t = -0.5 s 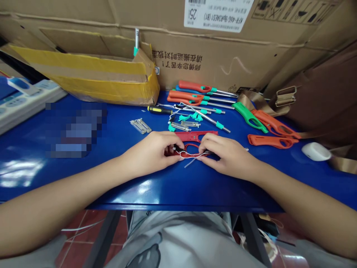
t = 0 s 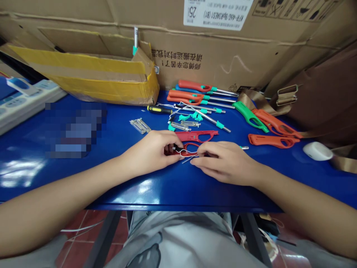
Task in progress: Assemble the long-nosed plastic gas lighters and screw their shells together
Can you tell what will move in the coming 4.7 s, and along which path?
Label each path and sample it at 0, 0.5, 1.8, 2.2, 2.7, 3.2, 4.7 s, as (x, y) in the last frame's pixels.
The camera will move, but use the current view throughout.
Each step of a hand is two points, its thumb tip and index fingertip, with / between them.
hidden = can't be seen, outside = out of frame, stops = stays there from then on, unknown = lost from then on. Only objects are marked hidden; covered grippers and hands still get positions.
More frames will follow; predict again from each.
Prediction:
red lighter shell half: (187, 152) (185, 152) (184, 151) (186, 156) (185, 169) (186, 174) (187, 172)
metal nozzle tube with wired igniter: (208, 154) (206, 151) (205, 152) (203, 152) (203, 158) (203, 161) (203, 161)
left hand: (181, 156)/(184, 151) (180, 156)/(184, 152) (181, 156)/(185, 153) (186, 158)/(191, 154) (190, 161)/(193, 157) (186, 162)/(192, 160) (189, 164)/(191, 156)
right hand: (200, 165)/(192, 162) (199, 163)/(198, 162) (197, 156)/(197, 157) (197, 157)/(196, 157) (193, 168)/(196, 165) (193, 168)/(193, 165) (197, 164)/(196, 165)

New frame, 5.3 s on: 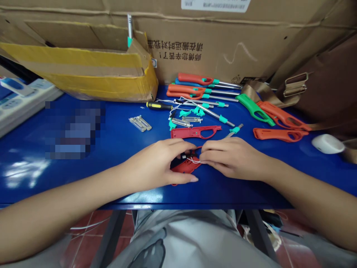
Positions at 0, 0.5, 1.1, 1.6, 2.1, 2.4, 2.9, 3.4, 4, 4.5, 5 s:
red lighter shell half: (191, 165) (187, 157) (189, 160) (190, 160) (190, 162) stops
metal nozzle tube with wired igniter: (202, 157) (202, 156) (213, 154) (212, 152) (211, 154) (211, 157) (211, 159) (211, 157) (211, 157) stops
left hand: (194, 177)/(198, 152) (183, 162)/(198, 148) (181, 166)/(198, 151) (186, 158)/(195, 156) (188, 158)/(195, 157) (191, 159)/(196, 159) (193, 160)/(196, 161) (195, 158)/(199, 158) (195, 159)/(197, 159) (192, 171)/(195, 164) (191, 168)/(195, 161)
right hand: (207, 160)/(201, 163) (204, 160)/(202, 160) (206, 144)/(201, 149) (202, 155)/(199, 154) (199, 164)/(201, 155) (201, 165)/(201, 162) (199, 167)/(203, 162) (198, 164)/(202, 158) (202, 165)/(199, 157) (204, 166)/(200, 161) (206, 164)/(203, 161)

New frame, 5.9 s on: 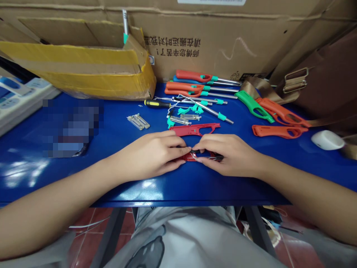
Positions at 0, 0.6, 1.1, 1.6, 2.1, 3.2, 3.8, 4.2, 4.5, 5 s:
red lighter shell half: (189, 157) (188, 151) (188, 150) (188, 150) (188, 150) (188, 149) (188, 148) (191, 149) stops
metal nozzle tube with wired igniter: (212, 157) (217, 150) stops
left hand: (184, 161)/(192, 152) (183, 157)/(189, 147) (183, 156)/(188, 148) (183, 156)/(188, 148) (182, 157)/(189, 148) (182, 156)/(189, 148) (182, 155)/(188, 147) (185, 156)/(194, 149) (184, 156)/(195, 151) (185, 155)/(194, 153)
right hand: (200, 159)/(194, 154) (209, 149)/(205, 150) (206, 150)/(204, 151) (209, 152)/(206, 150) (210, 152)/(207, 152) (208, 154)/(204, 148) (207, 155)/(208, 154) (208, 150)/(206, 151) (208, 149)/(206, 151) (207, 151)/(205, 154)

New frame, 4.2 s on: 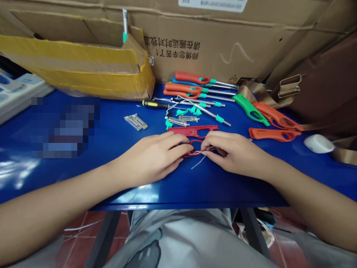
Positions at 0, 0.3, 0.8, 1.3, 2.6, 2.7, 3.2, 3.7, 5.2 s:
metal nozzle tube with wired igniter: (213, 150) (213, 150) (213, 150) (213, 148) (212, 147) (212, 147) (212, 146) (213, 145) (215, 142)
left hand: (183, 158)/(192, 151) (182, 158)/(193, 153) (182, 157)/(192, 155) (183, 157)/(193, 154) (183, 159)/(193, 154) (183, 159)/(193, 154) (183, 158)/(194, 152) (183, 159)/(195, 153) (183, 161)/(196, 157)
right hand: (206, 152)/(204, 153) (205, 151)/(204, 153) (205, 153)/(203, 156) (203, 150)/(205, 153) (203, 149)/(205, 152) (203, 149)/(205, 151) (204, 147)/(203, 150) (205, 147)/(203, 149) (204, 145)/(203, 140)

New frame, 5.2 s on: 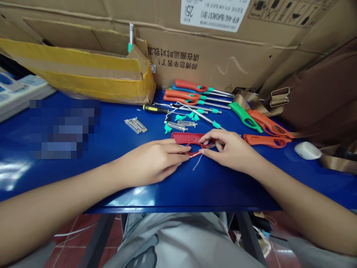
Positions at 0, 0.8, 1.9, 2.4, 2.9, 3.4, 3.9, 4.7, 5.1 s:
red lighter shell half: (190, 153) (189, 152) (189, 153) (189, 153) (187, 153) (186, 155) (185, 155) (175, 154) (174, 152)
metal nozzle tube with wired igniter: (211, 147) (211, 146) (210, 152) (211, 153) (217, 150) (215, 156) stops
teal plastic trigger piece: (194, 116) (194, 116) (194, 116) (194, 116) (194, 116) (194, 116) (192, 116) (187, 146) (188, 148)
left hand: (181, 165)/(193, 161) (181, 163)/(194, 159) (180, 163)/(192, 160) (179, 163)/(192, 160) (174, 161)/(188, 159) (176, 162)/(190, 159) (178, 161)/(186, 157) (186, 154)/(192, 142) (188, 156)/(187, 148)
right hand: (202, 149)/(200, 144) (203, 150)/(201, 145) (204, 154)/(203, 155) (203, 155)/(202, 157) (205, 142)/(199, 139) (204, 134)/(199, 127) (200, 119)/(192, 119) (193, 149)/(192, 148) (192, 155)/(191, 149)

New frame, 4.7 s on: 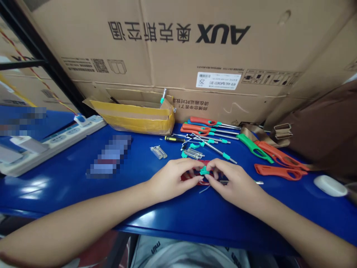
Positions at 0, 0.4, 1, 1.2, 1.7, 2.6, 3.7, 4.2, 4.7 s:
teal plastic trigger piece: (204, 171) (205, 172) (210, 176) (209, 175) (207, 177) (209, 169) (208, 177) stops
left hand: (202, 179)/(207, 168) (205, 180)/(203, 173) (207, 188)/(206, 170) (206, 185)/(207, 166) (203, 182)/(207, 170) (200, 179)/(205, 168) (193, 185)/(200, 178) (193, 185)/(200, 177) (193, 185)/(198, 180)
right hand: (208, 175)/(208, 174) (208, 180)/(207, 174) (209, 176)/(205, 171) (210, 173)/(203, 169) (204, 176)/(200, 182) (215, 175)/(215, 180) (215, 180)/(215, 183) stops

